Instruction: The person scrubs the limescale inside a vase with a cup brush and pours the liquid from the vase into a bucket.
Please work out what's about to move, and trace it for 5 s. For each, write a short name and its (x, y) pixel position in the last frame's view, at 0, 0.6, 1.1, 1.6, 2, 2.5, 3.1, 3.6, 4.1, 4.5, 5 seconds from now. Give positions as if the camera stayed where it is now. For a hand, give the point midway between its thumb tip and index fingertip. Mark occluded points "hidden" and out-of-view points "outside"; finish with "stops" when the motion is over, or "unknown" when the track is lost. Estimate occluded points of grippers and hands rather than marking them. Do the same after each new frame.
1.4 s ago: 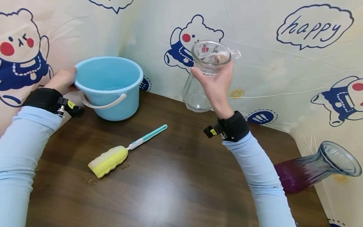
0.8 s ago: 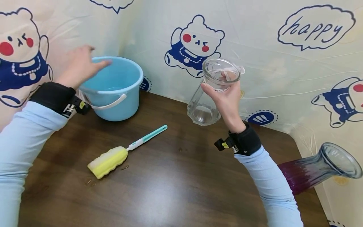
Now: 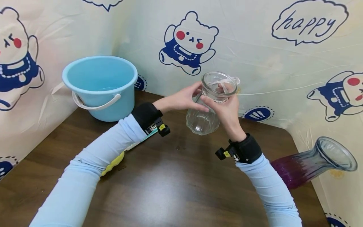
clear glass vase: (210, 105) (211, 100) (205, 98) (202, 101) stops
left hand: (203, 95) (209, 92) (200, 90) (197, 93) (196, 94) (196, 93) (190, 101) (194, 116) (207, 125) (218, 130) (230, 136)
right hand: (206, 89) (209, 86) (201, 84) (198, 88) (198, 90) (197, 91) (198, 98) (204, 114) (213, 135) (226, 147) (244, 157)

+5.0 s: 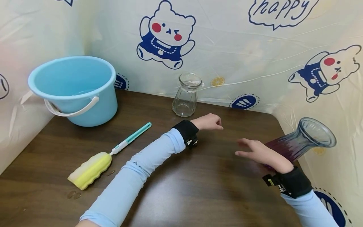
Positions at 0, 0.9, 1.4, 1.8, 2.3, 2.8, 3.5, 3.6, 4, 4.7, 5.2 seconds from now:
purple and blue glass vase: (294, 144) (294, 144) (294, 144) (294, 144) (294, 144) (297, 144) (295, 143) (295, 141) (296, 131) (286, 114) (263, 107)
left hand: (217, 128) (247, 138) (263, 137) (268, 136) (275, 140) (279, 143) (278, 143) (278, 141) (281, 132) (280, 113) (263, 105)
right hand: (231, 148) (270, 162) (289, 161) (305, 153) (303, 139) (297, 135) (295, 133) (295, 132) (299, 119) (292, 97) (268, 86)

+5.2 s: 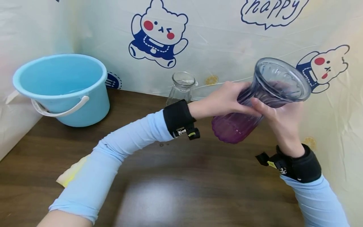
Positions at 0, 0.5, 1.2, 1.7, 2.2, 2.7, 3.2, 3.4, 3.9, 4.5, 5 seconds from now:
purple and blue glass vase: (254, 106) (222, 109) (188, 135) (181, 146) stops
yellow sponge cup brush with teal handle: (73, 172) (73, 172) (73, 172) (73, 172) (73, 172) (73, 172) (73, 172) (73, 172) (73, 172) (104, 155) (106, 155)
left hand: (254, 103) (221, 108) (187, 133) (179, 143) (179, 145) (170, 145) (164, 127) (155, 119) (139, 121) (135, 127) (148, 123)
right hand: (259, 85) (218, 94) (182, 124) (176, 136) (176, 139) stops

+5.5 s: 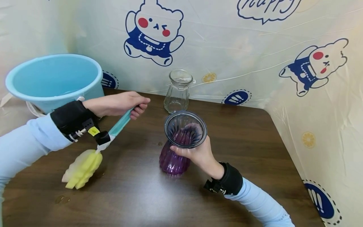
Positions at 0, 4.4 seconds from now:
left hand: (140, 104) (164, 71)

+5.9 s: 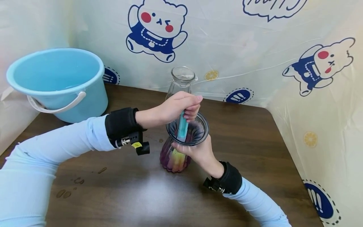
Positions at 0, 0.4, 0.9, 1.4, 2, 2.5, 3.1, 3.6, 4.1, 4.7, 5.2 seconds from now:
yellow sponge cup brush with teal handle: (181, 140) (182, 136) (181, 126) (183, 126) (179, 141) (180, 141) (180, 133) (184, 125) (182, 133) (180, 140) (182, 126)
left hand: (189, 104) (181, 92) (171, 69) (177, 88) (188, 124) (194, 128) (187, 107) (190, 72) unknown

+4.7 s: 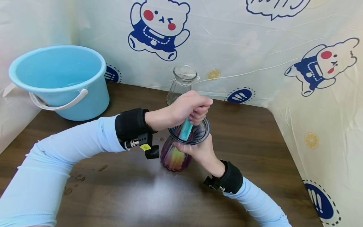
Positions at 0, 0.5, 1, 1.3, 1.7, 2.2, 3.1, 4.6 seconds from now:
yellow sponge cup brush with teal handle: (183, 139) (185, 125) (186, 123) (183, 134) (177, 139) (176, 140) (183, 136) hidden
left hand: (197, 105) (196, 62) (213, 62) (220, 92) (203, 109) (212, 111) (220, 120) (200, 139)

